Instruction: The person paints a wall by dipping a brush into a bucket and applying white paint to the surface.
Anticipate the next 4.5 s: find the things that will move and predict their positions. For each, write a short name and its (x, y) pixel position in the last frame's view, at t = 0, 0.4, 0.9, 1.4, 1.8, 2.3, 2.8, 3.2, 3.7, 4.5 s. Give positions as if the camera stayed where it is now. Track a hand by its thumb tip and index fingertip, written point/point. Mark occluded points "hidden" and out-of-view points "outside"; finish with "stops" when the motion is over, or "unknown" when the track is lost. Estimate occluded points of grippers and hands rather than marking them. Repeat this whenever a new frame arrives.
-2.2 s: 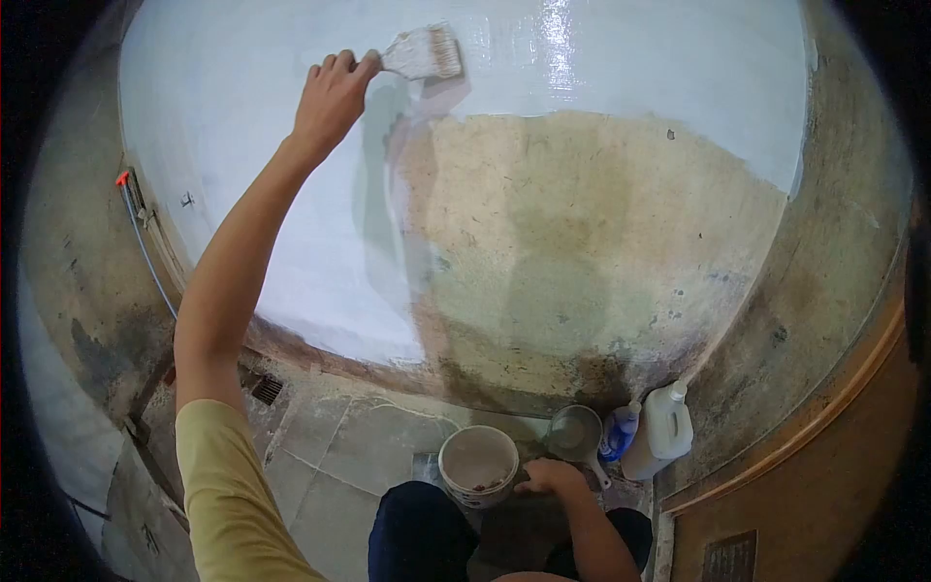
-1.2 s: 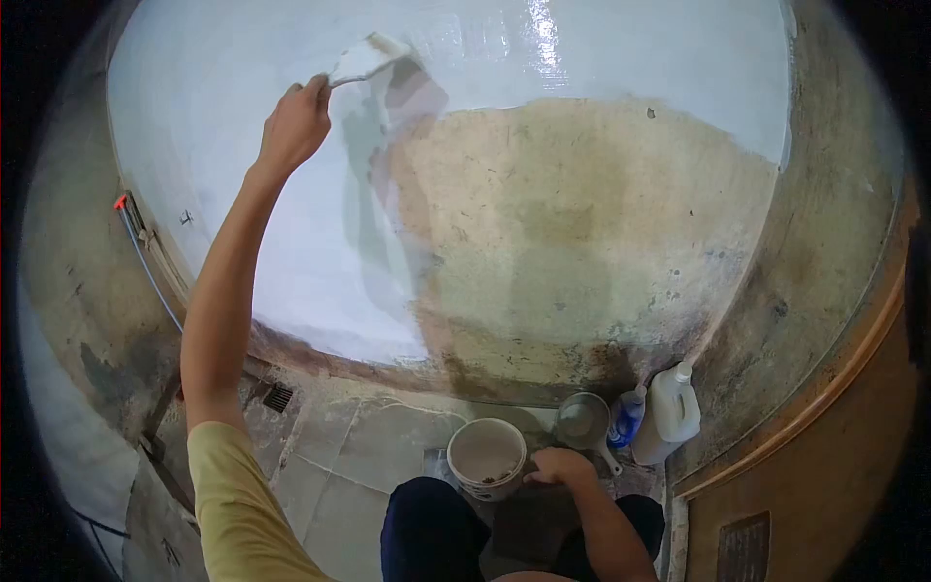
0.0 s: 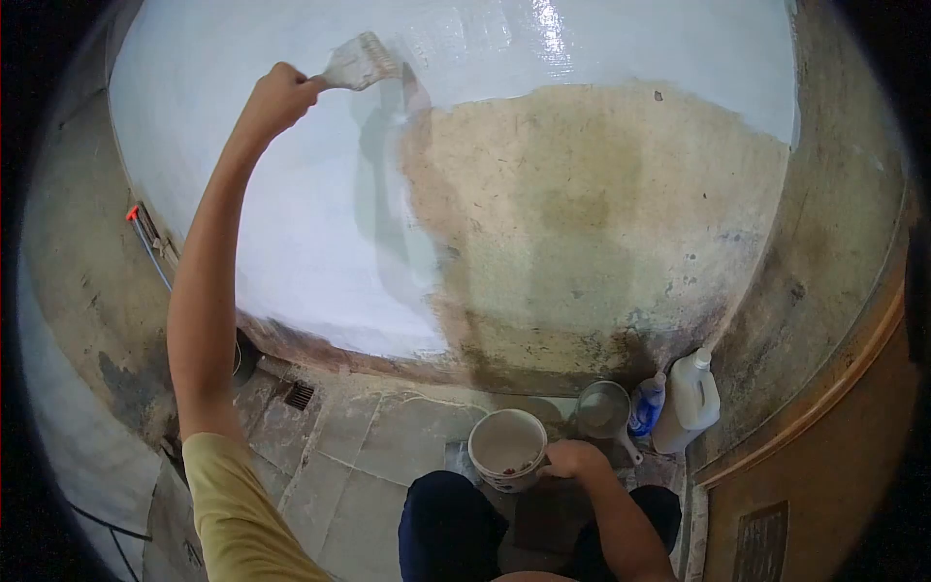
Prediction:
wide white paintbrush: (352, 67) (423, 34) (494, 20) (540, 19) (661, 32) (764, 76) (692, 50) (608, 29) (487, 29) (357, 79)
left hand: (324, 80)/(304, 100) (379, 56)/(371, 58) (441, 29)/(446, 22) (484, 30)/(482, 25) (620, 23)/(611, 17) (743, 63)/(734, 54) (658, 42)/(650, 33) (569, 31)/(563, 21) (438, 39)/(436, 33) (317, 92)/(313, 86)
right hand: (540, 472)/(550, 458) (547, 471)/(552, 457) (546, 471)/(562, 458) (541, 467)/(557, 456) (544, 464)/(553, 452) (558, 465)/(569, 454) (549, 465)/(558, 453) (542, 464)/(550, 451) (551, 467)/(555, 460) (539, 476)/(549, 461)

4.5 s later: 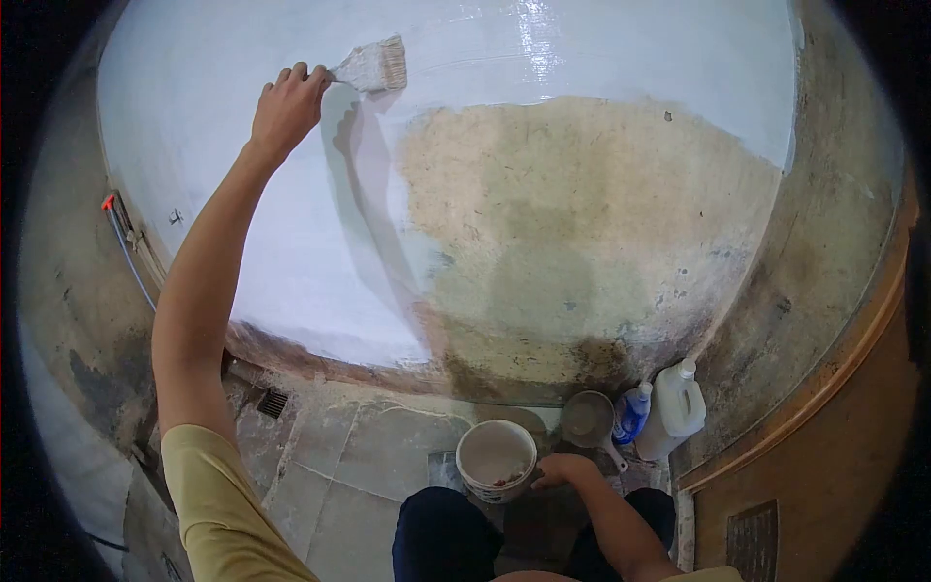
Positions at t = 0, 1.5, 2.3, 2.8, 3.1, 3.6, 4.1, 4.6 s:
wide white paintbrush: (367, 68) (461, 18) (302, 88) (499, 74) (581, 85) (601, 63) (504, 49) (366, 81)
left hand: (322, 78)/(319, 71) (410, 21)/(408, 15) (262, 106)/(259, 100) (444, 91)/(445, 78) (522, 105)/(530, 90) (550, 68)/(553, 53) (442, 63)/(455, 49) (314, 100)/(321, 86)

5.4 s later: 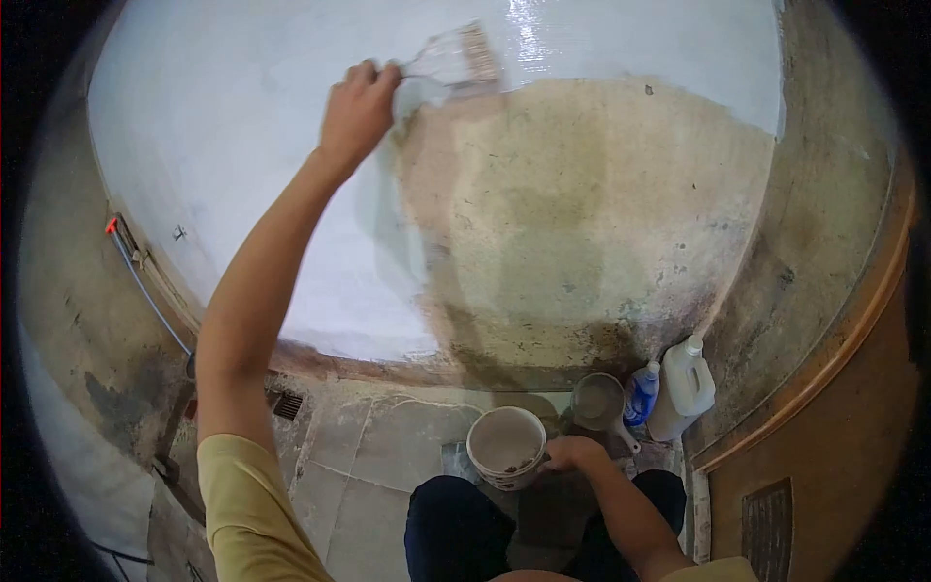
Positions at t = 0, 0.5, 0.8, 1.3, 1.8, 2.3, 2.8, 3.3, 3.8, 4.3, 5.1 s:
wide white paintbrush: (448, 60) (602, 32) (554, 42) (392, 84) (301, 128) (472, 80) (667, 236) (603, 311) (592, 305) (585, 299) (579, 325)
left hand: (393, 82)/(395, 70) (542, 38)/(550, 26) (495, 49)/(502, 38) (341, 105)/(346, 93) (263, 157)/(267, 141) (413, 101)/(422, 82) (621, 253)/(622, 238) (575, 334)/(570, 322) (565, 332)/(558, 319) (572, 329)/(571, 334) (552, 344)/(542, 355)
right hand: (541, 469)/(546, 457) (548, 462)/(560, 449) (551, 463)/(564, 450) (538, 469)/(545, 453) (539, 471)/(551, 457) (537, 467)/(542, 455) (563, 458)/(575, 444) (566, 466)/(576, 454) stops

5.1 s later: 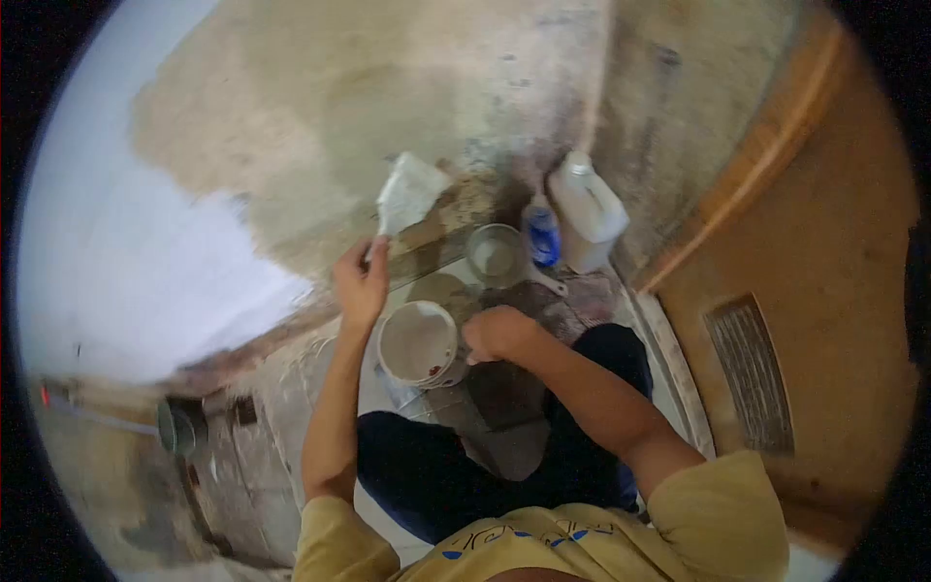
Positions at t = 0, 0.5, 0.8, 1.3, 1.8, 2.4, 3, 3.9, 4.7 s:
wide white paintbrush: (406, 198) (481, 225) (485, 221) (398, 317) (425, 338) (431, 355) (405, 344) (387, 240) outside
left hand: (381, 235)/(382, 249) (458, 249)/(449, 269) (456, 245)/(446, 260) (366, 325)/(356, 316) (407, 338)/(405, 334) (424, 341)/(421, 343) (379, 351)/(370, 344) (372, 273)/(370, 282) (406, 2)/(413, 26)
right hand: (472, 361)/(482, 340) (507, 371)/(514, 365) (506, 390)/(512, 383) (457, 467)/(452, 462) (454, 450)/(448, 442) (466, 431)/(458, 427) (444, 419)/(445, 414) (448, 415)/(450, 413) (453, 391)/(448, 382)

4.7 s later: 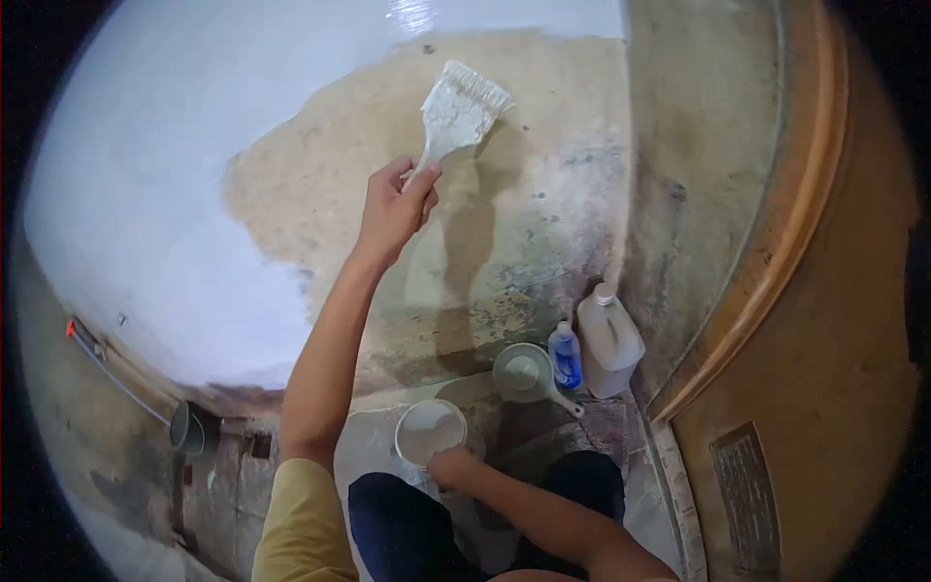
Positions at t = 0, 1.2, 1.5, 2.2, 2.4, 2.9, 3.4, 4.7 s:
wide white paintbrush: (455, 116) (539, 39) (584, 47) (613, 53) (614, 52) (615, 52) (613, 51) (578, 52)
left hand: (435, 160)/(440, 180) (516, 48)/(493, 49) (563, 52)/(538, 51) (598, 58)/(578, 51) (597, 57)/(577, 50) (598, 58)/(582, 46) (600, 59)/(576, 51) (568, 58)/(541, 52)
right hand: (447, 480)/(446, 471) (453, 463)/(452, 453) stops

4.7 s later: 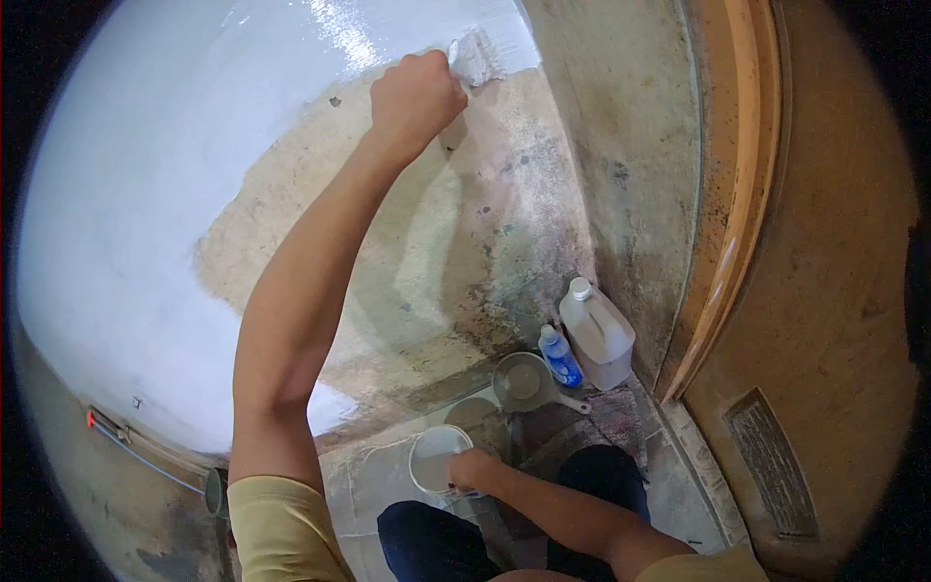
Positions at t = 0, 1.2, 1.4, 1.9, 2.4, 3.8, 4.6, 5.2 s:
wide white paintbrush: (468, 61) (418, 72) (422, 63) (479, 38) (504, 52) (500, 54) (436, 74) (411, 90)
left hand: (458, 70)/(433, 74) (396, 101)/(380, 103) (390, 94)/(383, 97) (441, 66)/(445, 51) (482, 64)/(488, 54) (477, 77)/(479, 72) (402, 106)/(419, 82) (372, 129)/(379, 114)

